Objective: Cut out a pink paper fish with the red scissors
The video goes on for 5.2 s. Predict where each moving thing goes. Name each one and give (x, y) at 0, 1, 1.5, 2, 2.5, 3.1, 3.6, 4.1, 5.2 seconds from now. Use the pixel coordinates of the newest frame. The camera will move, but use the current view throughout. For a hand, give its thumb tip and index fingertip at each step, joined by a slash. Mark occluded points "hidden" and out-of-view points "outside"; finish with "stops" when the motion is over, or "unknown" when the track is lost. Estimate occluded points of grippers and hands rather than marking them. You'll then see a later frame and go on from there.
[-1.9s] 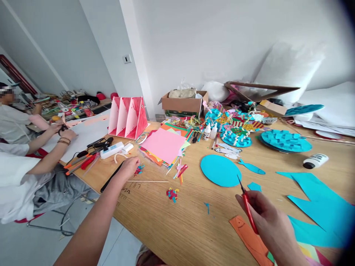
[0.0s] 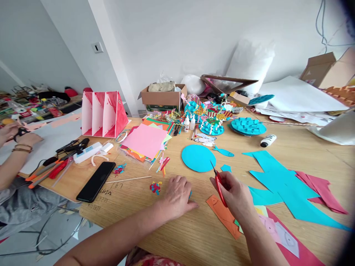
left hand: (196, 207)/(189, 191) (189, 193)/(188, 191) (190, 190)/(188, 192) (181, 179)/(181, 182) (116, 164)/(118, 168) (160, 174)/(163, 178) (187, 210)/(190, 194) (190, 198)/(189, 193) (191, 190)/(190, 193)

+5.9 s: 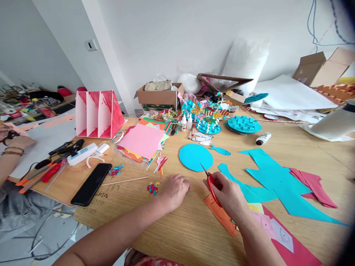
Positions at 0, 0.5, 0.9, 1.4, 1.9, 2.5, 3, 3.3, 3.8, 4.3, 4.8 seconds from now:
left hand: (187, 188)/(187, 191) (188, 194)/(187, 190) (189, 188)/(188, 191) (185, 186)/(187, 187) (188, 189)/(186, 192) (188, 190)/(187, 193) (186, 187)/(188, 190) (142, 159)/(144, 164) (112, 164)/(115, 167) (176, 199)/(181, 196) (178, 196)/(183, 192)

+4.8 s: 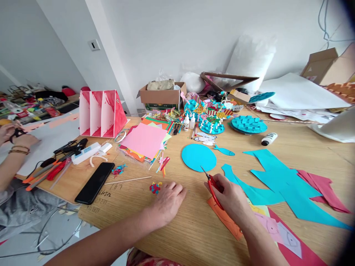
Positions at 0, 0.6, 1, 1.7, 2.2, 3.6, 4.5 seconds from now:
left hand: (181, 196)/(186, 192) (185, 199)/(189, 190) (181, 195)/(187, 191) (187, 200)/(195, 194) (184, 196)/(193, 193) (181, 197)/(188, 194) (116, 166)/(120, 168)

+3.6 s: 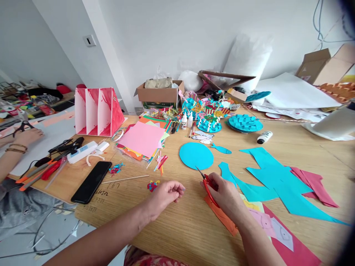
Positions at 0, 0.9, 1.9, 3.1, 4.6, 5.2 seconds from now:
red scissors: (208, 188) (208, 190) hidden (290, 224) (207, 205) (208, 206)
pink paper with fish drawing: (262, 223) (262, 223) (262, 223) (260, 217) (174, 161) (175, 161)
left hand: (179, 195)/(186, 192) (114, 165)/(118, 167) (206, 200)/(217, 194) (256, 219)/(248, 194) (188, 164)/(187, 176) (191, 166)/(193, 173)

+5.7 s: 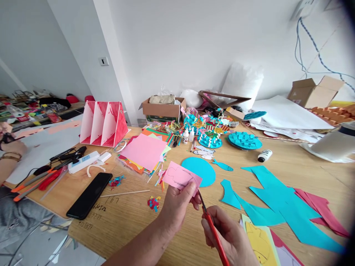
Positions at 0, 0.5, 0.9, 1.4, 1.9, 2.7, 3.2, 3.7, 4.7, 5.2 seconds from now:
red scissors: (212, 227) (212, 225) (213, 225) (212, 225) (213, 227) (213, 230) (219, 231) (234, 237) (238, 244) (245, 216)
pink paper with fish drawing: (181, 178) (183, 178) (184, 179) (184, 178) (184, 179) (185, 179) (187, 185) (193, 200) (213, 220) (216, 218)
left hand: (196, 182)/(197, 192) (197, 182)/(197, 193) (198, 183)/(198, 193) (198, 183)/(198, 194) (196, 184)/(198, 195) (197, 185)/(197, 194) (188, 181)/(190, 179) (198, 202)/(209, 202) (216, 198)/(210, 202) (216, 200)/(209, 206)
right hand: (197, 216)/(207, 228) (197, 215)/(207, 228) (198, 217)/(209, 229) (199, 217)/(208, 229) (201, 218)/(209, 231) (200, 223)/(209, 234) (208, 223)/(219, 237) (222, 228)/(234, 244) (221, 225)/(220, 235) (227, 208)/(234, 204)

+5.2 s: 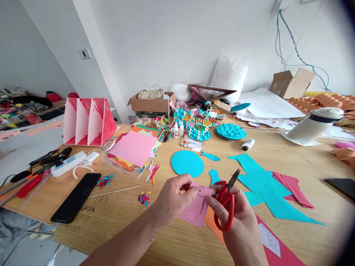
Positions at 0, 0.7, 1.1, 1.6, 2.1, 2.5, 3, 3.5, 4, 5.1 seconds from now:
red scissors: (226, 201) (211, 211) (209, 223) (209, 228) (208, 229) (208, 230) (210, 231) (209, 231) (210, 232) (207, 226)
pink paper with fish drawing: (197, 205) (190, 207) (191, 205) (191, 204) (191, 206) (192, 208) (193, 208) (193, 208) (194, 207) (169, 203)
left hand: (200, 189)/(194, 195) (194, 183)/(191, 190) (193, 182)/(190, 190) (193, 183)/(189, 192) (194, 184)/(190, 193) (194, 185)/(190, 194) (195, 185)/(190, 194) (195, 185)/(189, 194) (195, 187)/(189, 195) (174, 189)/(174, 194)
right hand: (210, 195)/(217, 191) (202, 200)/(206, 206) (193, 209)/(199, 214) (195, 211)/(200, 220) (193, 213)/(200, 221) (195, 213)/(199, 222) (196, 212)/(200, 223) (196, 213)/(200, 223) (195, 215)/(203, 225) (195, 214)/(205, 228)

